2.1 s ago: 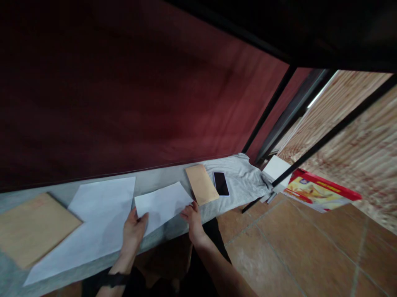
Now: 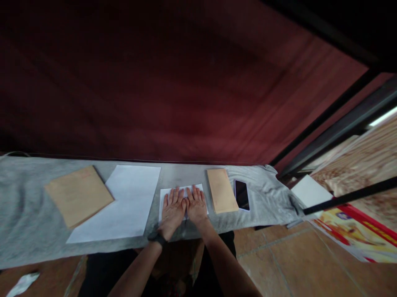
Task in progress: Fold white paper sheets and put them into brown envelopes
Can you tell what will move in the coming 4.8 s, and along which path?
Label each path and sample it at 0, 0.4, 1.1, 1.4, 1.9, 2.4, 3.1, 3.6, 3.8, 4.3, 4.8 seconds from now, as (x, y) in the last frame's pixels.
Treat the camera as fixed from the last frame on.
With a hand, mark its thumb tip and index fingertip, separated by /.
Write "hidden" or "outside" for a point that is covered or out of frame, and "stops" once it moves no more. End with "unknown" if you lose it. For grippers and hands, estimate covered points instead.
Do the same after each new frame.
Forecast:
left hand: (182, 202)/(183, 191) (179, 205)/(173, 193) (186, 223)/(188, 209) (177, 225)/(172, 209) (174, 226)/(175, 211) (184, 208)/(182, 197) (182, 208)/(179, 196) (184, 206)/(182, 196) (186, 207)/(187, 196) (180, 242)/(183, 222) (166, 236)/(179, 223)
right hand: (187, 200)/(187, 189) (189, 201)/(196, 190) (194, 216)/(197, 203) (197, 221)/(202, 207) (183, 219)/(183, 207) (187, 221)/(189, 207) (188, 190)/(188, 185) (193, 191)/(191, 190) (198, 190)/(196, 191) (203, 210)/(198, 210) (210, 221)/(204, 213)

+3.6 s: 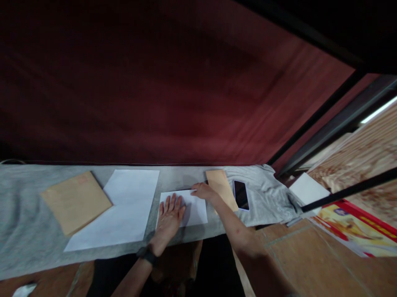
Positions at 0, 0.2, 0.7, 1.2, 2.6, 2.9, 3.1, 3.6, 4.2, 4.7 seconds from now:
folded white paper sheet: (182, 208) (183, 202) (186, 209) (185, 212) (185, 217) (185, 215) (186, 216) (186, 204) (187, 205) (185, 213)
left hand: (183, 209)/(181, 198) (186, 209)/(186, 199) (180, 245)/(183, 224) (166, 240)/(179, 226) (176, 218)/(175, 215) unknown
right hand: (193, 193)/(191, 193) (197, 192)/(195, 193) (203, 212)/(198, 212) (210, 223)/(204, 214) (195, 212)/(192, 203) (178, 216)/(177, 205) (187, 206)/(187, 195) (200, 196)/(201, 188) (204, 217)/(197, 211) (206, 230)/(196, 225)

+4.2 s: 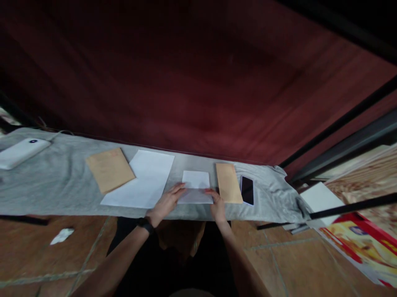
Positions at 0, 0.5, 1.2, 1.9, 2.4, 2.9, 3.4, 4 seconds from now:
left hand: (176, 198)/(188, 190) (177, 213)/(190, 208) (178, 210)/(185, 207) (177, 199)/(186, 195) (203, 193)/(204, 185) (196, 182)/(196, 173) (192, 192)/(195, 181) (190, 215)/(196, 205)
right hand: (210, 200)/(204, 194) (210, 212)/(201, 206) (209, 211)/(203, 207) (214, 208)/(204, 198) (191, 207)/(194, 196) (190, 205)/(195, 193) (194, 204)/(195, 193) (184, 191)/(180, 185)

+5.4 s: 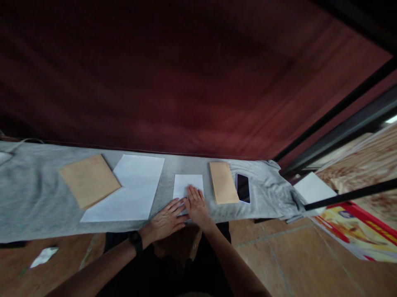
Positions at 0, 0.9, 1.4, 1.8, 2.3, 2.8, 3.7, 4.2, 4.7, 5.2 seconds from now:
folded white paper sheet: (188, 196) (189, 197) (190, 197) (188, 198) (190, 191) (188, 193) (187, 194) (186, 194) (186, 195) (194, 176)
left hand: (185, 226)/(192, 217) (174, 226)/(178, 210) (175, 218)/(181, 210) (181, 213)/(186, 206) (181, 194)/(180, 194) (180, 198)/(179, 196) (191, 201)/(192, 193) (191, 190)/(194, 182) (173, 187)/(170, 179) (175, 176)/(176, 175)
right hand: (187, 199)/(189, 188) (202, 214)/(204, 200) (196, 222)/(198, 205) (207, 207)/(202, 204) (212, 183)/(214, 171) (180, 206)/(181, 194) (195, 204)/(200, 191) (195, 203)/(200, 191) (195, 203)/(201, 191) (202, 193)/(211, 179)

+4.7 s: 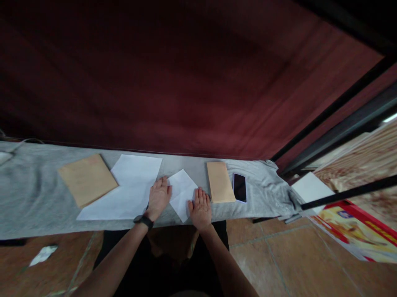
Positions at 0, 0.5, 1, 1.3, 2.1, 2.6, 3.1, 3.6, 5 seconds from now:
folded white paper sheet: (182, 194) (189, 175) (182, 206) (182, 203) (185, 194) stops
left hand: (170, 186)/(166, 178) (170, 174)/(171, 174) (167, 223)/(175, 217) (167, 217)/(175, 212) (170, 197)/(171, 200) (169, 193)/(168, 195) (169, 192)/(168, 193) (177, 194)/(178, 189) (176, 199)/(175, 186)
right hand: (191, 202)/(197, 190) (197, 192)/(206, 178) (201, 215)/(191, 211) (202, 213)/(192, 208) (200, 199)/(199, 199) (198, 194)/(201, 190) (188, 195)/(189, 186) (186, 198)/(189, 187) (183, 204)/(189, 191)

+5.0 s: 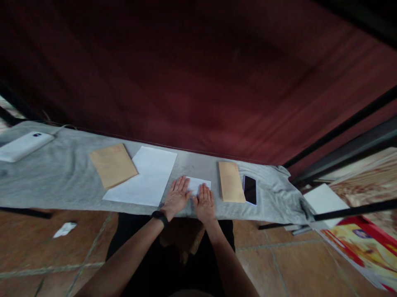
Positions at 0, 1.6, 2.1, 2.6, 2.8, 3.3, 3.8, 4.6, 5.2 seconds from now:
right hand: (195, 197)/(201, 186) (194, 200)/(194, 189) (206, 186)/(205, 184) (209, 196)/(210, 188) (202, 193)/(202, 184) (198, 195)/(199, 184) (203, 196)/(207, 186) (200, 193)/(205, 183) (203, 193)/(205, 183)

